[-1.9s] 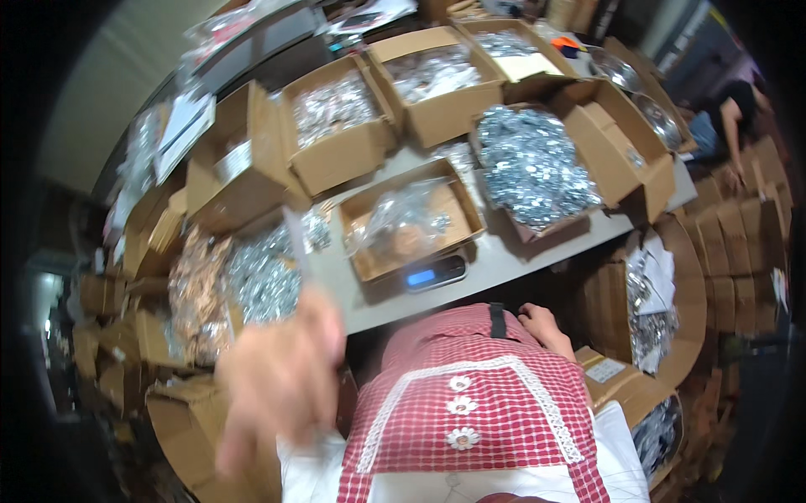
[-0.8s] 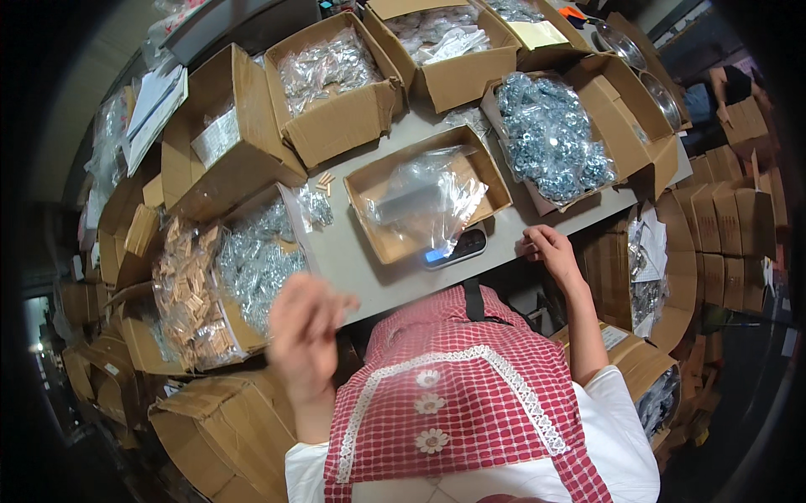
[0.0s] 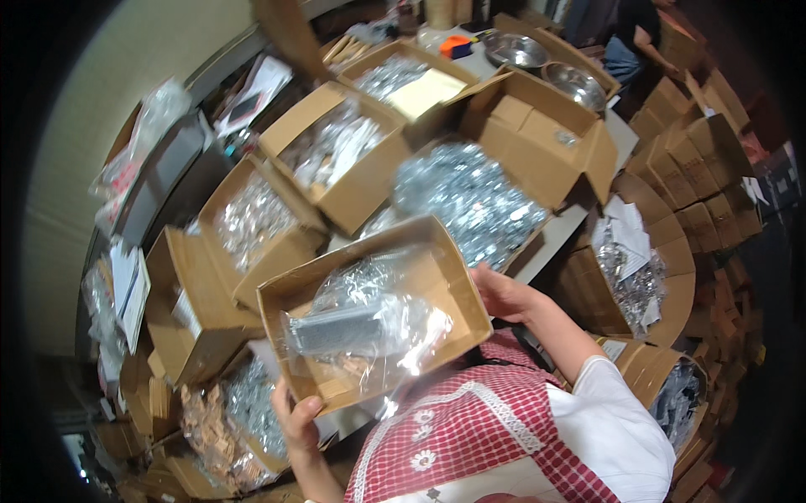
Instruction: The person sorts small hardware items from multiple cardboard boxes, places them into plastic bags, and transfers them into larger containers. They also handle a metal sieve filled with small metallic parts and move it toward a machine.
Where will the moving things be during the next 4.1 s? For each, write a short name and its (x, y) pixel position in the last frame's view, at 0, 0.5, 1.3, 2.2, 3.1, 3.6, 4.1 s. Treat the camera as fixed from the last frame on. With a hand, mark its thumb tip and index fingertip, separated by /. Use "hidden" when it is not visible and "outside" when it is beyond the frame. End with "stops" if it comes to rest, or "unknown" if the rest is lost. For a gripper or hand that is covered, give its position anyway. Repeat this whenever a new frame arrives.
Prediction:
shallow cardboard tray with yellow and black sides: (374, 314) (593, 84) (602, 45) (370, 312) (363, 323) stops
small clear packet of screws: hidden hidden hidden hidden hidden (173, 334) (187, 304)
left hand: (309, 402)/(303, 367) (393, 268)/(389, 254) (363, 340)/(349, 336) (131, 404)/(126, 394) (154, 370)/(150, 367) (170, 317)/(170, 307) (190, 276)/(195, 282)
right hand: (476, 262)/(440, 276) (630, 106)/(615, 102) (611, 82)/(626, 63) (438, 261)/(431, 250) (533, 223)/(530, 215) (519, 227)/(514, 219) (503, 246)/(495, 239)

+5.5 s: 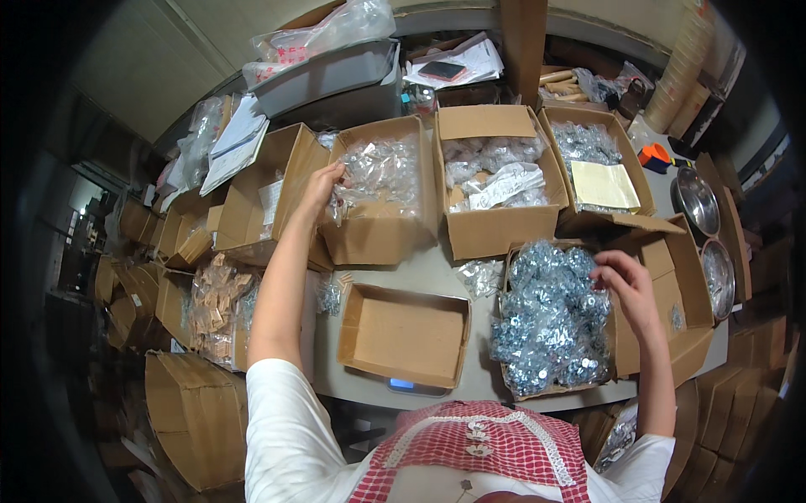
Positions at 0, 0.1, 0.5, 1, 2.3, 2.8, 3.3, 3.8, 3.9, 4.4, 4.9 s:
small packet of silver fittings: (676, 316) (676, 316) (676, 316) (676, 316) (676, 316) (676, 316) (676, 316) (676, 316) (675, 313) (667, 300) hidden
small clear packet of screws: (340, 195) (341, 195) (365, 191) (386, 194) (404, 315) (435, 347) stops
small clear packet of metal hardware: hidden hidden hidden hidden hidden hidden hidden hidden (508, 297) (483, 309) (445, 328)
left hand: (341, 164)/(349, 174) (338, 164)/(349, 173) (356, 157)/(365, 161) (388, 164)/(401, 165) (403, 304)/(410, 317) (412, 307)/(417, 307) (439, 324)/(444, 321) (502, 280)/(523, 297) (502, 278)/(523, 298) (482, 306)/(490, 293) (446, 321)/(451, 308)
right hand: (603, 271)/(597, 264) (587, 229)/(578, 221) (512, 179)/(506, 168) (468, 197)/(476, 188) (608, 212)/(616, 202) (615, 191)/(613, 189) (609, 214)/(613, 209) (631, 252)/(622, 237) (662, 239)/(658, 229) (665, 295)/(666, 287) (558, 275)/(568, 265)

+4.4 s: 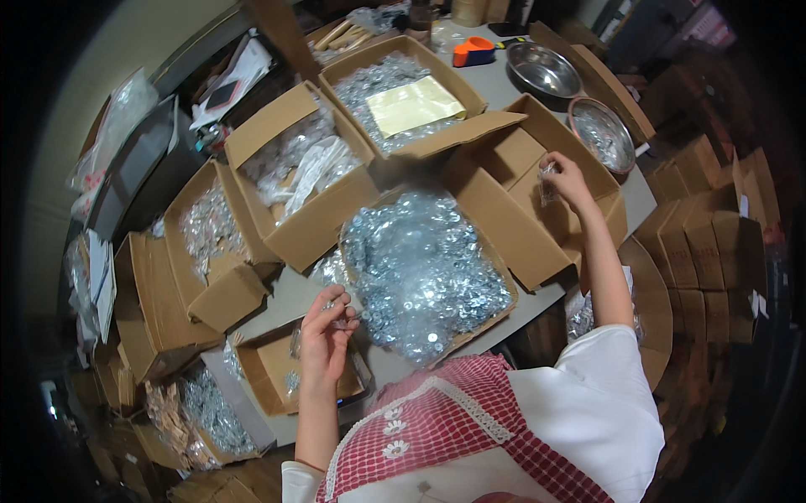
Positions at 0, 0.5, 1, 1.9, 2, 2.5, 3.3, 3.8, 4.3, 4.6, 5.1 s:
small clear packet of metal hardware: (340, 309) (323, 342) (305, 385) hidden hidden hidden hidden hidden hidden hidden hidden
small bag of bluish round fittings: hidden hidden (396, 287) (291, 372) (287, 376) (262, 414) hidden hidden hidden hidden hidden
small bag of silver bolts: hidden hidden hidden hidden (225, 434) (257, 426) (300, 352) (305, 334) (320, 323) stops
left hand: (336, 308)/(339, 290) (318, 337)/(319, 320) (297, 385)/(291, 367) (230, 401)/(228, 397) (219, 410)/(221, 405) (231, 417)/(231, 410) (183, 433)/(169, 424) (152, 440)/(154, 434) (152, 434)/(156, 435) (174, 420)/(166, 419) (137, 428)/(142, 426)
right hand: (545, 180)/(543, 171) (395, 234)/(405, 215) (381, 245)/(376, 253) (305, 339)/(302, 334) (302, 342)/(300, 338) (249, 417)/(248, 402) (300, 351)/(294, 330) (308, 334)/(308, 321) (322, 321)/(327, 315) stops

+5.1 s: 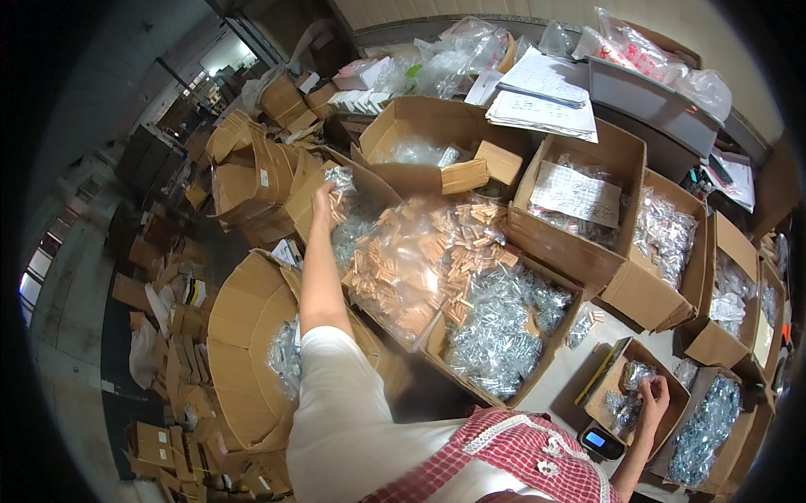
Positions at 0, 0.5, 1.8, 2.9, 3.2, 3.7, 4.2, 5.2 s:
clear bag of long metal bars: hidden hidden hidden hidden (332, 331) (394, 363) (578, 375) (634, 397)
small packet of silver screws: (339, 189) (600, 279) hidden hidden hidden hidden hidden hidden
left hand: (331, 183)/(339, 189) (593, 273)/(594, 263) (354, 358)/(357, 356) (359, 376)/(362, 375) (317, 335)/(322, 333) (339, 377)/(332, 391) (562, 411)/(539, 417) (557, 427)/(546, 439)
right hand: (644, 380)/(647, 382) (646, 398)/(652, 389) (612, 430)/(631, 425) (603, 437)/(610, 437) (590, 440)/(605, 435) (580, 453)/(582, 448) (575, 488)/(577, 482) (632, 486)/(633, 480)

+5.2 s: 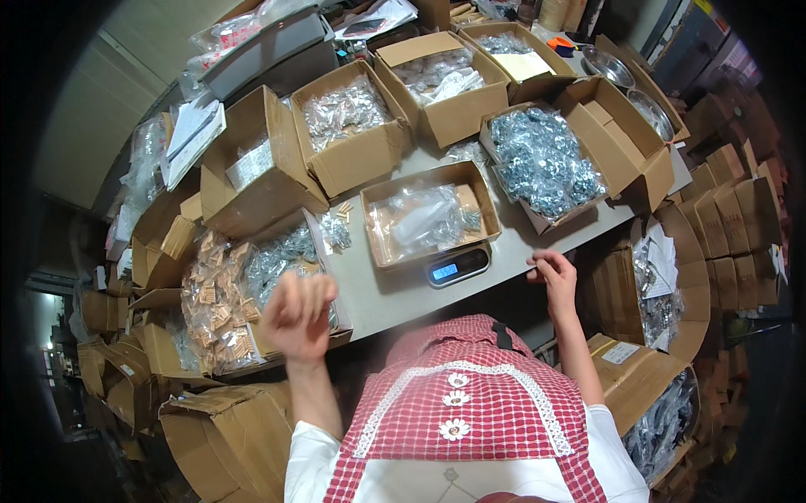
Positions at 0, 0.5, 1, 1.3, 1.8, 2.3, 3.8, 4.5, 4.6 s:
bunch of black parts in plastic bags: hidden hidden hidden hidden hidden hidden (699, 432) (616, 346) (617, 344)
left hand: (278, 301)/(291, 315) outside unknown
right hand: (539, 260)/(533, 256) (515, 293)/(509, 289) (511, 299)/(506, 296) (519, 309)/(515, 305) (578, 340)/(576, 333) (638, 393)/(655, 391) (713, 439)/(709, 426) (657, 406)/(662, 403) (663, 406)/(670, 406)

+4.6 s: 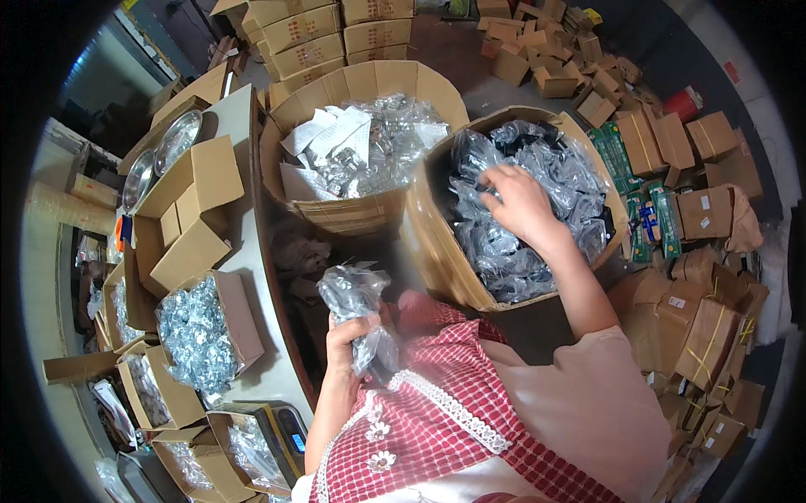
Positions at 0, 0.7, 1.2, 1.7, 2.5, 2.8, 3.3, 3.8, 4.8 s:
shallow cardboard tray with yellow and black sides: (254, 450) (254, 450) (254, 450) (254, 450) (254, 450) (253, 451) (175, 439) (89, 173) (116, 156)
bunch of black parts in plastic bags: (359, 314) (357, 312) (356, 326) (367, 331) (278, 494) outside outside (201, 477) (121, 234)
left hand: (367, 323)/(369, 296) (357, 332)/(352, 279) (351, 345)/(348, 289) (371, 360)/(373, 307) outside/(259, 470) outside outside (184, 479)/(186, 461) (111, 239)/(116, 236)
right hand: (485, 195)/(490, 181) (424, 316)/(415, 292) (461, 244)/(461, 237) (424, 263)/(388, 230) (242, 380)/(241, 375) (263, 404)/(269, 395) (191, 362)/(199, 383) (113, 152)/(123, 138) (153, 153)/(136, 134)

